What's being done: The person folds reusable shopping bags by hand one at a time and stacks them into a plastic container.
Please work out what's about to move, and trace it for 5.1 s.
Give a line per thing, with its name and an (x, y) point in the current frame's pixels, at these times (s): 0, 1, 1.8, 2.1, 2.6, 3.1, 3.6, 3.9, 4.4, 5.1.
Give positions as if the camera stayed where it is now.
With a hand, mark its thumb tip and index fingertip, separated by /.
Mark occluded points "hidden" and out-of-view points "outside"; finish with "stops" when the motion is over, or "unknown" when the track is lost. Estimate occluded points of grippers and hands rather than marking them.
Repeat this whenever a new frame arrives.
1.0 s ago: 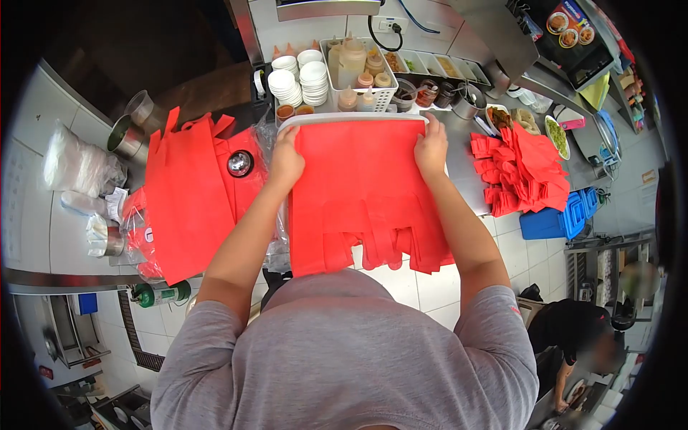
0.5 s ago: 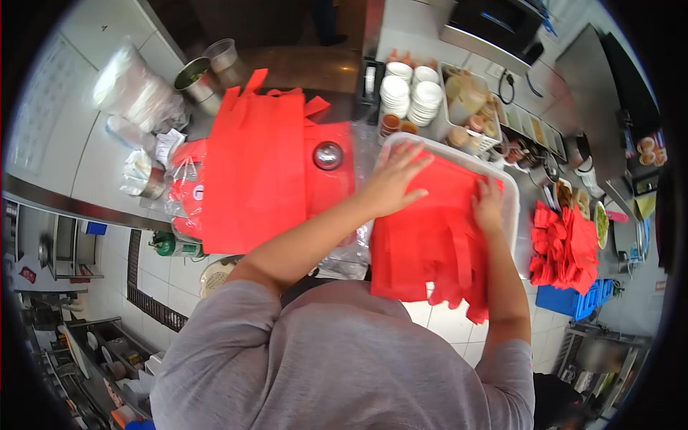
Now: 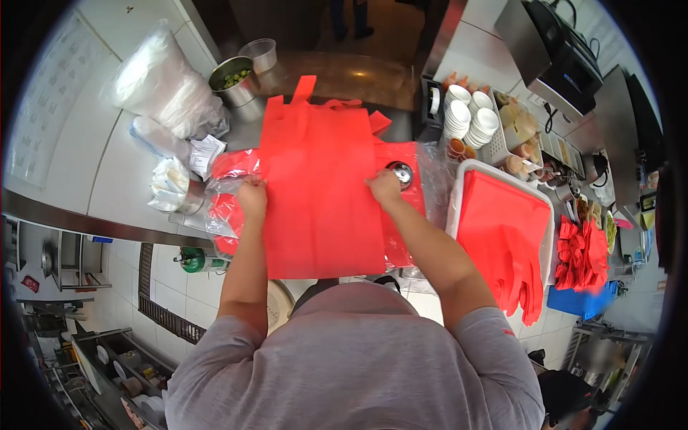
red reusable shopping bag: (320, 191) (529, 286) (496, 244) (494, 243) (502, 234) stops
red reusable shopping bag: hidden (337, 187) (337, 187) (337, 187) (331, 190) (314, 196) (319, 203) (360, 213) (459, 259) (558, 323)
left hand: (266, 179)/(254, 177) (501, 229)/(499, 226) (496, 229)/(499, 198) (490, 188)/(493, 178) (292, 161)/(272, 152) (262, 190)/(252, 176) (276, 174)/(255, 159) (305, 172)/(298, 165) (404, 244)/(396, 234) (556, 279)/(554, 284)
right hand: (364, 179)/(374, 175) (606, 246)/(605, 246) (515, 217)/(524, 201) (523, 207)/(524, 201) (375, 211)/(374, 201) (363, 179)/(373, 176) (361, 194)/(363, 188) (426, 178)/(424, 174) (532, 255)/(537, 249) (611, 359)/(610, 351)

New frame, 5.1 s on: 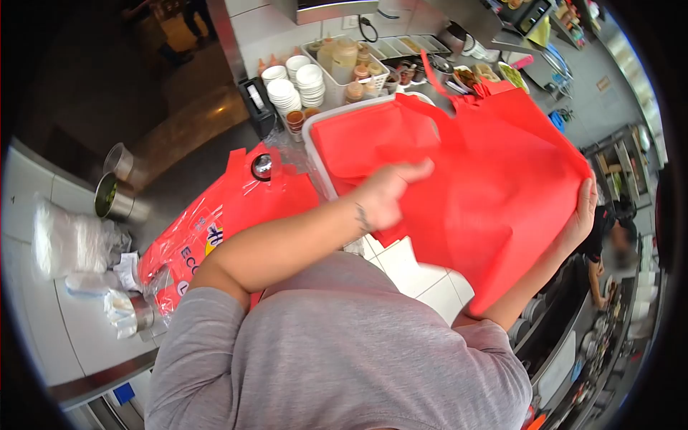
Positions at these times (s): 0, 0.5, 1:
red reusable shopping bag: (500, 188) (444, 187) (531, 202)
left hand: (432, 157)/(442, 162) (408, 94)/(412, 90) (481, 201)/(483, 138)
right hand: (586, 178)/(579, 172) (550, 187)/(552, 174) (629, 192)/(627, 188)

